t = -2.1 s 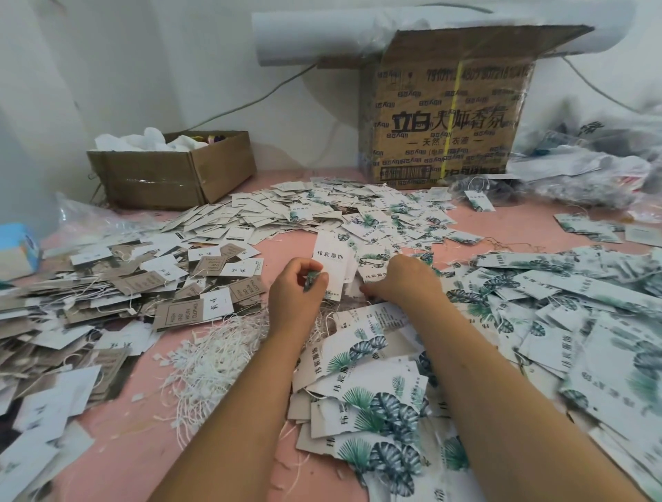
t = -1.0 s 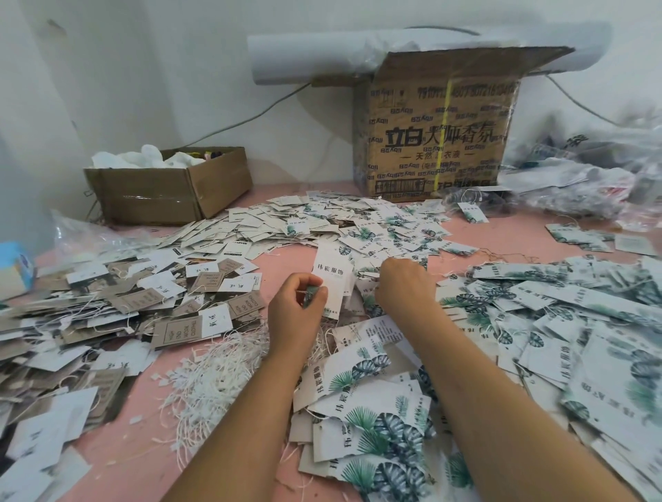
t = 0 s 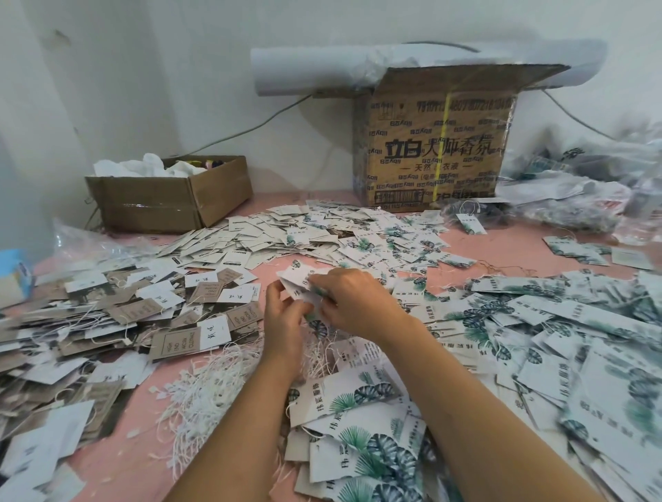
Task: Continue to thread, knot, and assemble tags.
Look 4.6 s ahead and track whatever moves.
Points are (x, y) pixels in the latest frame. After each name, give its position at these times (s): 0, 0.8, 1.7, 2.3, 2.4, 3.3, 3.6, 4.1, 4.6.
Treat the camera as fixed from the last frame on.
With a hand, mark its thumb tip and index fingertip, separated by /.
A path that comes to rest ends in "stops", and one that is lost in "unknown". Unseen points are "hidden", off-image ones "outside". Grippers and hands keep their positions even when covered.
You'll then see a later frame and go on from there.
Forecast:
white leaf-print paper tag: (301, 291) (309, 322) (307, 327) (325, 340) (327, 344) (324, 342) (324, 344) (328, 342) (325, 328)
white leaf-print paper tag: (309, 283) (326, 300) (311, 294) (335, 308) (338, 310) (334, 309) (333, 310) (336, 311) (331, 300)
thin white tag string: hidden hidden hidden hidden hidden hidden hidden (346, 287) (341, 268)
left hand: (314, 299)/(304, 277) (302, 284)/(296, 289) (295, 279)/(298, 279) (330, 297)/(339, 291) (334, 300)/(342, 290) (329, 299)/(329, 297) (330, 304)/(341, 299) (332, 302)/(333, 293) (332, 292)/(325, 281)
right hand: (317, 294)/(315, 292) (359, 300)/(351, 299) (360, 278)/(337, 260) (345, 274)/(344, 242) (346, 274)/(345, 243) (371, 311)/(357, 311) (345, 304)/(327, 302) (347, 291)/(349, 300) (340, 264)/(343, 270)

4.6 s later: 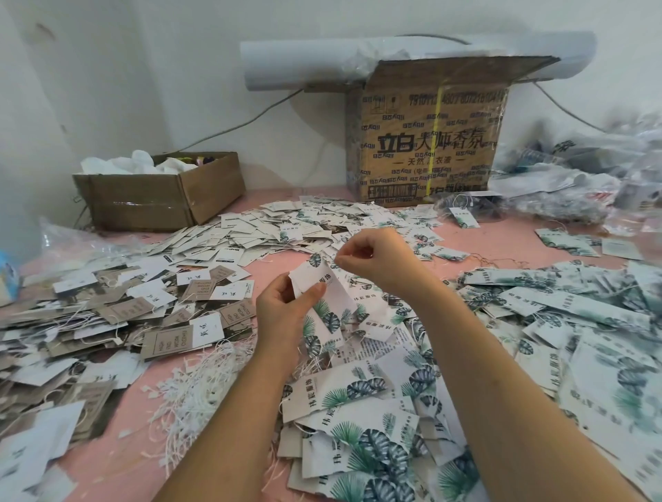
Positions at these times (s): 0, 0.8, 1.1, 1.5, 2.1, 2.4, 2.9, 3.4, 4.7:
white leaf-print paper tag: (319, 323) (317, 322) (321, 323) (328, 326) (337, 325) (334, 326) (333, 328) (318, 330) (341, 336)
white leaf-print paper tag: (324, 295) (329, 296) (335, 291) (341, 292) (336, 281) (336, 282) (336, 282) (314, 287) (343, 293)
left hand: (325, 287)/(318, 276) (315, 272)/(322, 263) (315, 271)/(320, 270) (315, 277)/(314, 265) (312, 278)/(309, 283) (305, 276)/(306, 276) (306, 274)/(311, 273) (289, 280)/(290, 285) (319, 291)/(316, 278)
right hand: (332, 259)/(335, 265) (320, 265)/(331, 259) (323, 275)/(338, 267) (332, 267)/(342, 267) (330, 274)/(344, 272) (336, 269)/(344, 270) (336, 267)/(340, 271) (382, 277)/(380, 266) (352, 286)/(362, 290)

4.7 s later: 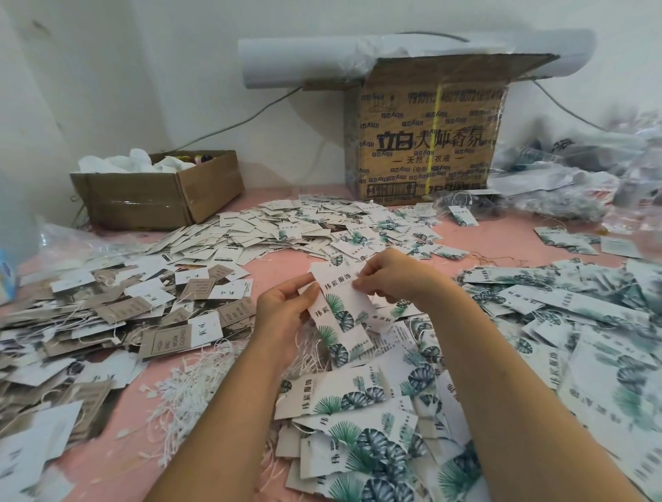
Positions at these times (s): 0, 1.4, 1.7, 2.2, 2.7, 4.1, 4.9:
white leaf-print paper tag: (340, 334) (329, 304) (329, 304) (330, 304) (336, 310) (346, 286) (322, 291)
white leaf-print paper tag: (342, 292) (330, 297) (330, 297) (331, 300) (337, 305) (347, 281) (323, 287)
thin white tag string: hidden (335, 254) (346, 252) (341, 249) (335, 267) (325, 242) (319, 251)
left hand: (318, 290)/(315, 277) (315, 270)/(308, 257) (316, 268)/(308, 257) (323, 272)/(315, 258) (327, 280)/(318, 266) (316, 255)/(320, 241) (307, 258)/(312, 249)
right hand: (351, 285)/(361, 289) (341, 255)/(337, 251) (352, 251)/(364, 259) (338, 240)/(355, 262) (342, 266)/(338, 263) (324, 239)/(327, 240) (322, 254)/(327, 253)

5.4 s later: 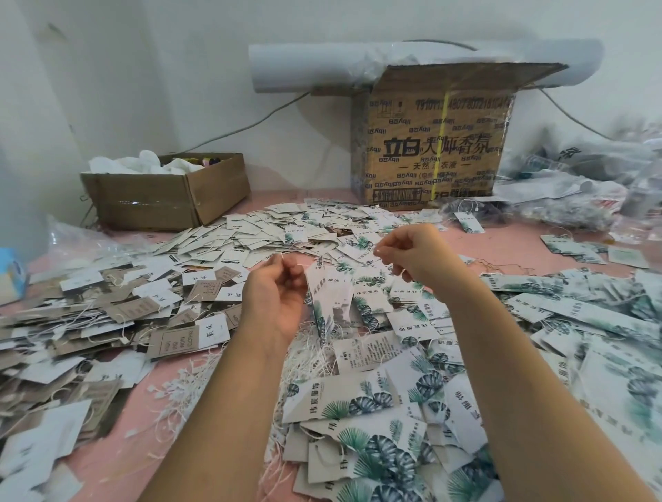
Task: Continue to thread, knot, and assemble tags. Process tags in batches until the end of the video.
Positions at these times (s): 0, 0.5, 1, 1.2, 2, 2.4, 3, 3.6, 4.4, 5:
white leaf-print paper tag: (326, 302) (329, 309) (342, 311) (339, 311) (340, 310) (338, 311) (335, 309) (340, 299) (352, 292) (383, 383)
white leaf-print paper tag: (330, 299) (335, 305) (344, 309) (341, 308) (342, 308) (340, 309) (340, 307) (342, 297) (352, 289) (384, 381)
thin white tag string: (336, 261) (343, 258) (336, 256) (336, 253) (338, 253) (337, 253) (334, 260) (355, 234) (336, 245) hidden
left hand: (285, 258)/(287, 253) (308, 252)/(309, 240) (328, 249)/(329, 236) (331, 247)/(339, 251) (337, 247)/(342, 252) (336, 246)/(340, 252) (335, 243)/(328, 251) (351, 285)/(342, 263) (279, 233)/(324, 270) (329, 330)/(316, 338)
right hand: (377, 251)/(375, 256) (371, 238)/(364, 245) (331, 252)/(334, 253) (334, 248)/(336, 247) (337, 247)/(339, 247) (336, 245)/(337, 248) (334, 252)/(332, 250) (361, 216)/(359, 213) (353, 278)/(343, 270) (365, 365)/(356, 365)

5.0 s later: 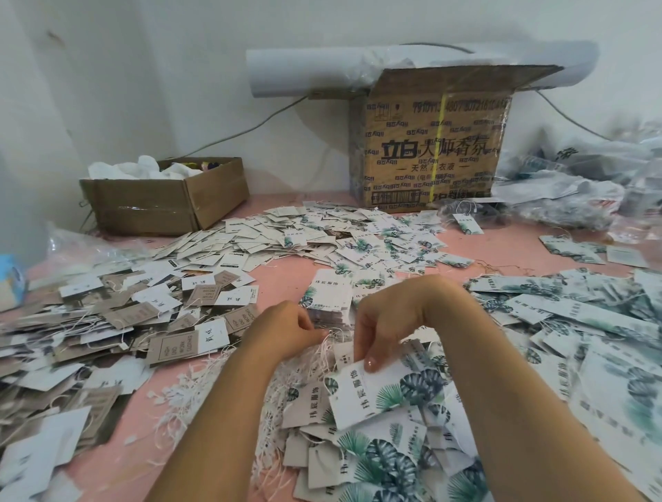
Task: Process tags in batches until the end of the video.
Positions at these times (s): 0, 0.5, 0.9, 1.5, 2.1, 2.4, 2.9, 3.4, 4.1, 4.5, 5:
white leaf-print paper tag: (384, 384) (377, 398) stops
thin white tag string: hidden (328, 330) (332, 334) (340, 290) (336, 275) (339, 255) (333, 262) (347, 268) hidden hidden hidden
left hand: (328, 333)/(316, 341) (326, 316)/(325, 330) (333, 329)/(333, 334) (342, 272)/(349, 276) (338, 253)/(344, 257) (333, 251)/(333, 251) (329, 258)/(337, 269) (303, 268)/(311, 271) (311, 312)/(313, 302) (308, 293)/(300, 304) (306, 301)/(306, 317)
right hand: (364, 368)/(355, 369) (358, 310)/(339, 324) (351, 301)/(341, 319) (333, 303)/(332, 315) (329, 279)/(332, 297) (347, 235)/(351, 254) (334, 266)/(337, 267) (351, 261)/(350, 271) (359, 320)/(370, 312) (358, 310)/(393, 308) (362, 306)/(391, 309)

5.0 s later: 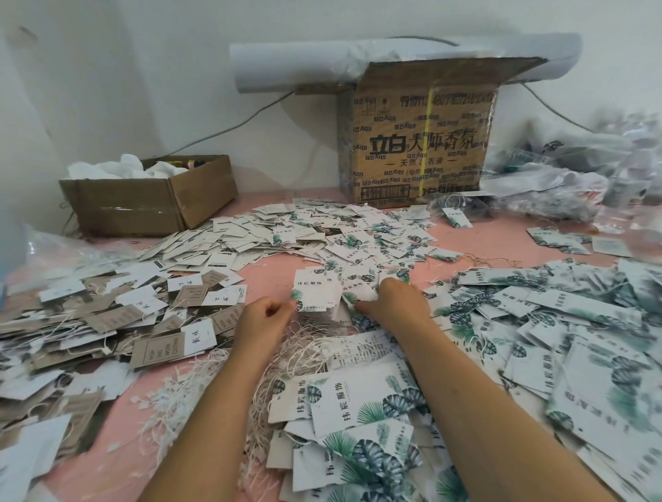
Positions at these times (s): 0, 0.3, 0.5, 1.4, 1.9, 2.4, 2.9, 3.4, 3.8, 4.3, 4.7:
thin white tag string: hidden hidden hidden hidden hidden (336, 268) (321, 276) (318, 229) (330, 211) (320, 229) (319, 230)
white leaf-print paper tag: (313, 291) (309, 290) (309, 292) (305, 292) (309, 289) (310, 280) (281, 265) (285, 262) (301, 269) (303, 279) (304, 281)
white leaf-print paper tag: (360, 292) (359, 291) (359, 291) (367, 283) (366, 264) (315, 254) (308, 269) (304, 254) (317, 254) (318, 265) (320, 267)
left hand: (294, 298)/(294, 315) (281, 290)/(288, 317) (293, 288)/(289, 317) (287, 291)/(287, 312) (287, 282)/(284, 309) (290, 260)/(293, 281) (280, 247)/(277, 269) (287, 234)/(282, 256) (300, 235)/(287, 221) (317, 241)/(310, 234) (325, 243)/(301, 246)
right hand: (352, 302)/(381, 304) (348, 299)/(381, 305) (346, 298)/(383, 302) (386, 284)/(381, 293) (382, 268)/(377, 282) (334, 262)/(340, 280) (319, 271)/(336, 289) (328, 223)/(320, 224) (334, 217)/(321, 207) (321, 227)/(319, 232) (320, 226)/(321, 231)

